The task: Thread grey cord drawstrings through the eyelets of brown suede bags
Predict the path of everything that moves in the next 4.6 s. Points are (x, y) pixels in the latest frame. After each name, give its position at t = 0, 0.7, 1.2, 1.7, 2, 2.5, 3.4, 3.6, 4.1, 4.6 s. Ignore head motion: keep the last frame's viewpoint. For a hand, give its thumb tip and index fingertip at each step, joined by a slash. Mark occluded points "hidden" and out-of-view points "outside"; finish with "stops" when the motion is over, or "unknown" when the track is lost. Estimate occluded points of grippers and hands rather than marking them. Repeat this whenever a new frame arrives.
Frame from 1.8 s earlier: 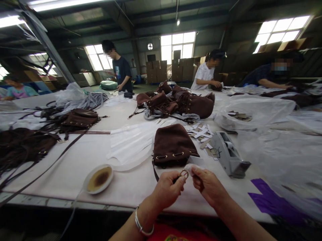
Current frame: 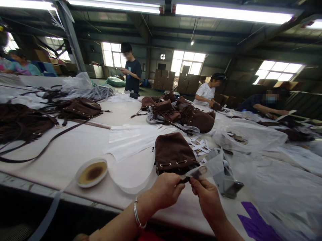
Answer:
long translucent plastic sleeve: (206, 170) (189, 172) (187, 172) (185, 178) (185, 177) (186, 175) (184, 181) (182, 182) (189, 183) (187, 185)
left hand: (183, 185)/(181, 189) (181, 180)/(183, 183) (183, 182)/(183, 182) (182, 185)/(183, 186) (182, 184)/(182, 186) (178, 185)/(182, 188) (167, 195)/(168, 185) (164, 188)/(161, 189) (166, 185)/(168, 180) (164, 172)/(162, 177)
right hand: (191, 178)/(194, 190) (193, 182)/(192, 187) (187, 181)/(183, 180) (186, 184)/(184, 188) (187, 183)/(185, 187) (186, 187)/(182, 189) (182, 190)/(179, 194) (180, 191)/(178, 196) (178, 191)/(176, 196) (173, 191)/(170, 195)

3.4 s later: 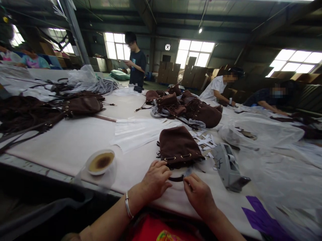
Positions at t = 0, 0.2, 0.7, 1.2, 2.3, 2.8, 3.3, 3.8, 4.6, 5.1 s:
long translucent plastic sleeve: (189, 173) (187, 174) (194, 175) (192, 177) (179, 186) (181, 194) (185, 198) (187, 196) (181, 182) (180, 187)
left hand: (172, 185)/(173, 176) (169, 178)/(166, 180) (171, 176)/(173, 172) (169, 164)/(167, 168) (169, 177)/(169, 176) (165, 168)/(167, 169) (168, 169)/(169, 171) (172, 168)/(172, 171) (176, 172)/(179, 173) (180, 173)/(180, 174)
right hand: (187, 181)/(184, 185) (185, 182)/(183, 186) (183, 183)/(181, 186) (178, 182)/(175, 186) (179, 190)/(182, 196) (178, 172)/(175, 169) (174, 166)/(173, 171) (179, 167)/(178, 171) (190, 194)/(186, 193) (189, 194)/(182, 193)

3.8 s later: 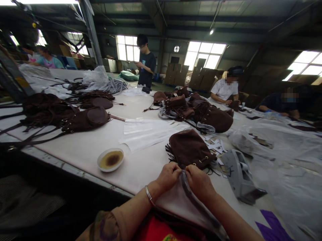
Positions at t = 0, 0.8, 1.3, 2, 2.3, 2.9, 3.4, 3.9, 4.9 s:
long translucent plastic sleeve: (196, 202) (189, 186) (189, 192) (198, 191) (195, 194) (201, 190) (188, 191) (189, 192) (188, 188)
left hand: (180, 171)/(181, 174) (185, 176)/(187, 177) (189, 177)/(189, 178) (185, 182)/(188, 186) (189, 195)/(190, 190) (194, 203)/(197, 200) (179, 184)/(184, 184) (181, 189)/(183, 191) (185, 185)/(181, 185)
right hand: (188, 171)/(187, 175) (199, 200)/(195, 199) (197, 200)/(190, 199) (205, 203)/(201, 191) (206, 197)/(204, 199) (202, 191)/(205, 198) (196, 190)/(191, 191) (193, 188)/(193, 191) (193, 186)/(192, 188)

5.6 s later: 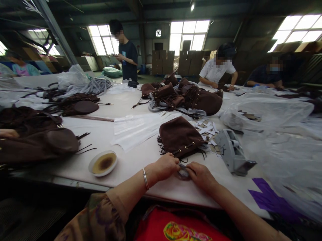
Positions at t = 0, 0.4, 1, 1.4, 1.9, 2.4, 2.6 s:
left hand: (175, 170)/(175, 171) (178, 173)/(179, 174) (176, 171)/(183, 167) (176, 170)/(182, 169) (175, 172)/(183, 165) (176, 171)/(183, 168) (177, 172)/(181, 172)
right hand: (188, 169)/(186, 172) (186, 165)/(186, 170) (185, 165)/(184, 163) (181, 167)/(182, 171) (178, 166)/(182, 170) (178, 166)/(182, 168) (177, 170)/(181, 169)

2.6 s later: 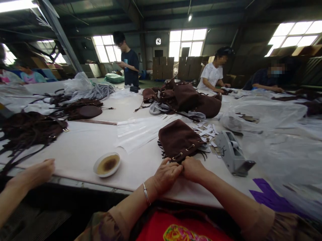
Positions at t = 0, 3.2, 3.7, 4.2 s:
left hand: (179, 172)/(182, 172) (175, 173)/(173, 172) (181, 168)/(182, 169) (182, 166)/(183, 168)

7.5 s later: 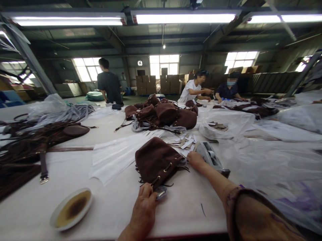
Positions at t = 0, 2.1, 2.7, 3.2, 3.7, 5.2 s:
long translucent plastic sleeve: (161, 193) (160, 193) (161, 192) (160, 193) (160, 193) (148, 169)
left hand: (156, 198)/(159, 201) (155, 198)/(158, 200) (156, 198)/(159, 200) (156, 198)/(159, 200) (156, 198)/(159, 200) (147, 173)/(149, 173)

